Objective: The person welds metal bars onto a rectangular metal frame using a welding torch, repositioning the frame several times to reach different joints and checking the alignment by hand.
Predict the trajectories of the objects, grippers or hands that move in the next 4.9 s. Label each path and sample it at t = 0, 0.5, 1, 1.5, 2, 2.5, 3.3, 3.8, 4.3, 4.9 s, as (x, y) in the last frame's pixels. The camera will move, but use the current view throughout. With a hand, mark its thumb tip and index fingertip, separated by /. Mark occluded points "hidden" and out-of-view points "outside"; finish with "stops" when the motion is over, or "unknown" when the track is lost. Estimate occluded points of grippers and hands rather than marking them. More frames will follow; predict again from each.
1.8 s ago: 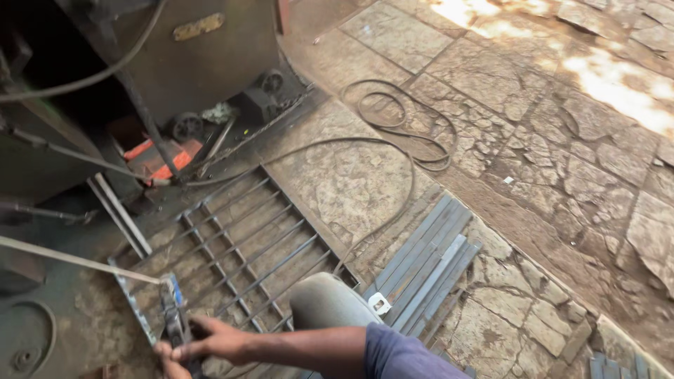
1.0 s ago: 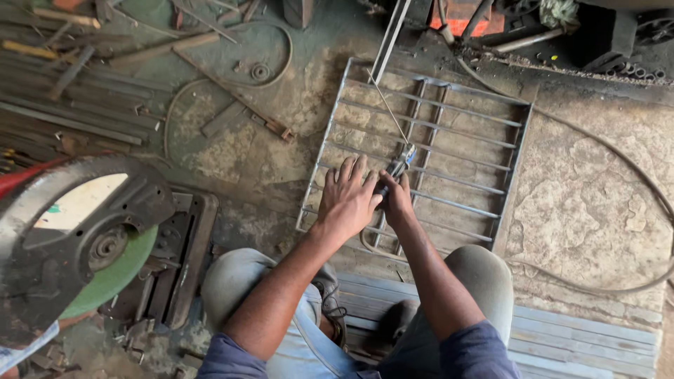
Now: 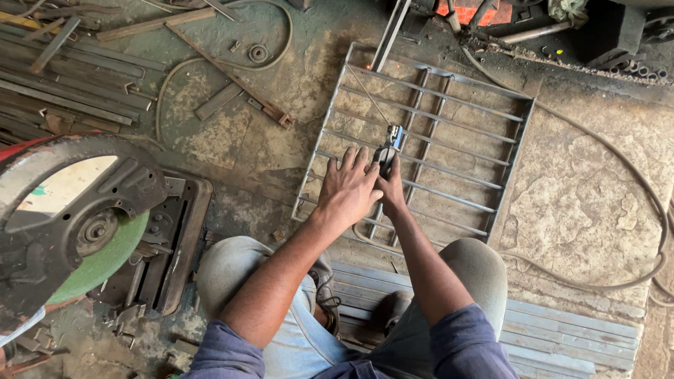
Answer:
black and blue welding electrode holder: (388, 154) (391, 151) (389, 151) (389, 152) (389, 155) (389, 158) (399, 166) (382, 170) stops
left hand: (380, 196)/(374, 162) (377, 194)/(373, 162) (379, 194)/(373, 161) (379, 195)/(373, 161) (379, 195)/(372, 164) (379, 197)/(375, 164) (406, 216)/(407, 163) (378, 223)/(381, 188) stops
right hand: (371, 172)/(396, 155) (374, 164)/(388, 145) (373, 167)/(390, 148) (373, 168)/(394, 152) (376, 167)/(387, 154) (378, 167)/(381, 158) (375, 190)/(394, 170) (365, 188)/(384, 170) (365, 187)/(376, 171) (365, 185)/(375, 168)

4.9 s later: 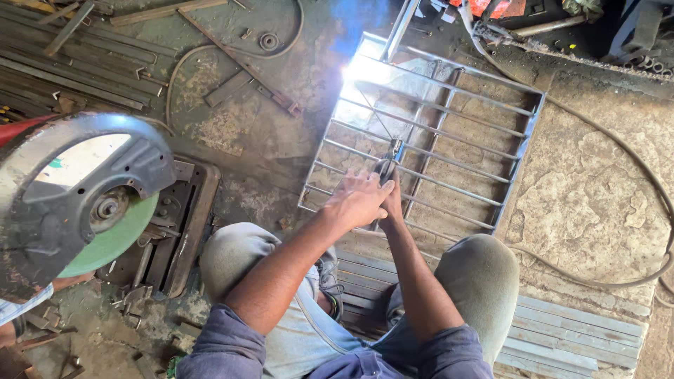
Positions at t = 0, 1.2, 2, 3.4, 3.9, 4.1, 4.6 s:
black and blue welding electrode holder: (389, 164) (388, 166) (388, 168) (391, 180) (385, 182) stops
left hand: (384, 217)/(390, 181) (384, 218)/(389, 183) (383, 217)/(388, 182) (373, 214)/(374, 179) (372, 210)/(369, 183) stops
right hand: (372, 180)/(382, 164) (370, 185)/(378, 168) (373, 182)/(381, 167) (373, 197)/(396, 179) (367, 196)/(390, 180) stops

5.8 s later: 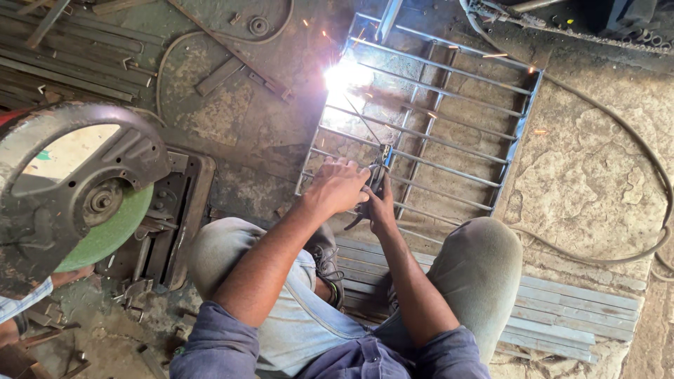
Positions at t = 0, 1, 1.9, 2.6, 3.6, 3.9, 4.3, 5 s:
black and blue welding electrode holder: (379, 173) (379, 173) (387, 187) (375, 192) stops
left hand: (367, 198)/(362, 175) (366, 200)/(361, 176) (347, 193)/(339, 174) (309, 172)/(299, 160) (315, 170)/(306, 155) (315, 169)/(306, 156) stops
right hand: (363, 187)/(379, 170) (364, 185)/(377, 170) (367, 202)/(386, 185) (358, 204)/(374, 186) stops

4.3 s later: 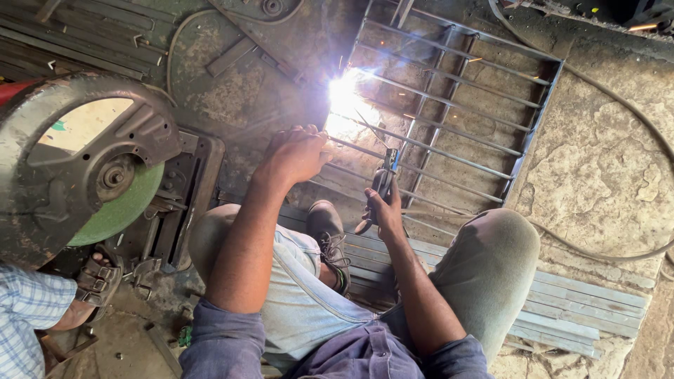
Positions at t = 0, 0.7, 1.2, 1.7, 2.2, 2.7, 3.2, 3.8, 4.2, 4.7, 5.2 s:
black and blue welding electrode holder: (383, 179) (383, 179) (386, 180) (387, 198) (377, 197) (378, 196) (378, 199) (379, 198) (379, 198) (379, 221) (376, 214)
left hand: (327, 154)/(320, 146) (328, 159)/(322, 146) (317, 163)/(309, 153) (321, 162)/(310, 153) (321, 163)/(310, 157) (323, 162)/(311, 155) (322, 163)/(310, 157) (322, 162)/(311, 158) (321, 162)/(310, 159) (305, 155)/(306, 149) (293, 152)/(305, 143)
right hand: (368, 192)/(385, 174) (370, 190)/(386, 175) (373, 189)/(382, 176) (368, 216)/(392, 195) (361, 212)/(377, 193) (362, 212)/(378, 194) (364, 213)/(379, 195) (365, 213)/(383, 194) (365, 212)/(381, 193) (364, 240)/(385, 217) (361, 230)/(378, 209)

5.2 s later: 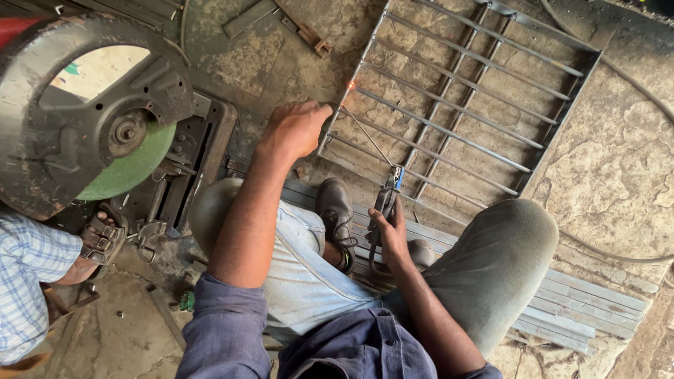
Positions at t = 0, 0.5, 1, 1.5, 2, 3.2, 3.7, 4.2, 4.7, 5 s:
black and blue welding electrode holder: (388, 197) (388, 195) (386, 196) (386, 197) (385, 198) (386, 197) (386, 197) (388, 211) (384, 208) (385, 207)
left hand: (312, 123)/(325, 116) (316, 126)/(324, 117) (318, 122)/(329, 114) (314, 125)/(326, 113) (321, 121)/(332, 112) (316, 123)/(324, 119) (318, 123)/(325, 116) (322, 121)/(337, 110) stops
right hand: (372, 211)/(389, 192) (370, 210)/(392, 191) (368, 212)/(394, 190) (368, 214)/(388, 193) (368, 214)/(390, 194) (369, 214)/(387, 193) (370, 211)/(390, 192) (372, 231)/(393, 208) (370, 226)/(390, 204) (370, 225)/(388, 202)

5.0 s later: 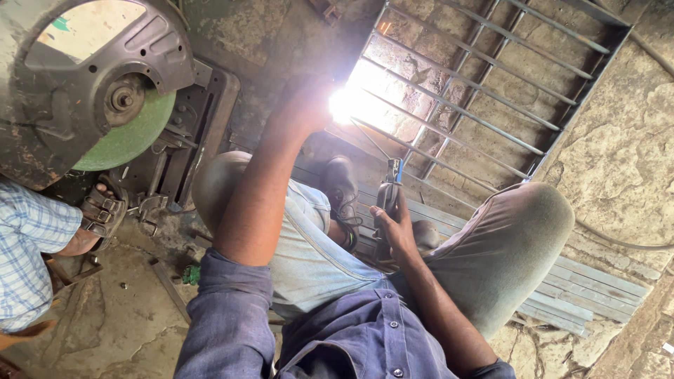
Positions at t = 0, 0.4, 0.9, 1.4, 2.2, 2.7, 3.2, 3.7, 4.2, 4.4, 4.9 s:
black and blue welding electrode holder: (389, 191) (389, 191) (387, 191) (387, 191) (385, 191) (413, 185) (509, 133) (478, 136) (560, 168) (571, 165) (560, 147)
left hand: (328, 102)/(340, 91) (328, 102)/(335, 93) (327, 100)/(338, 91) (329, 103)/(338, 92) (330, 108)/(337, 95) (345, 95)/(355, 90) (363, 125)/(389, 105) (393, 117)/(413, 109) (454, 102)/(474, 99) (504, 112)/(546, 104) (486, 118)/(530, 116)
right hand: (373, 209)/(392, 185) (373, 211)/(391, 188) (372, 211)/(397, 188) (374, 211)/(395, 189) (372, 210)/(393, 188) (394, 199)/(405, 186) (490, 151)/(507, 134) (461, 155)/(501, 130) (543, 193)/(589, 161) (552, 189)/(594, 160) (545, 167)/(584, 143)

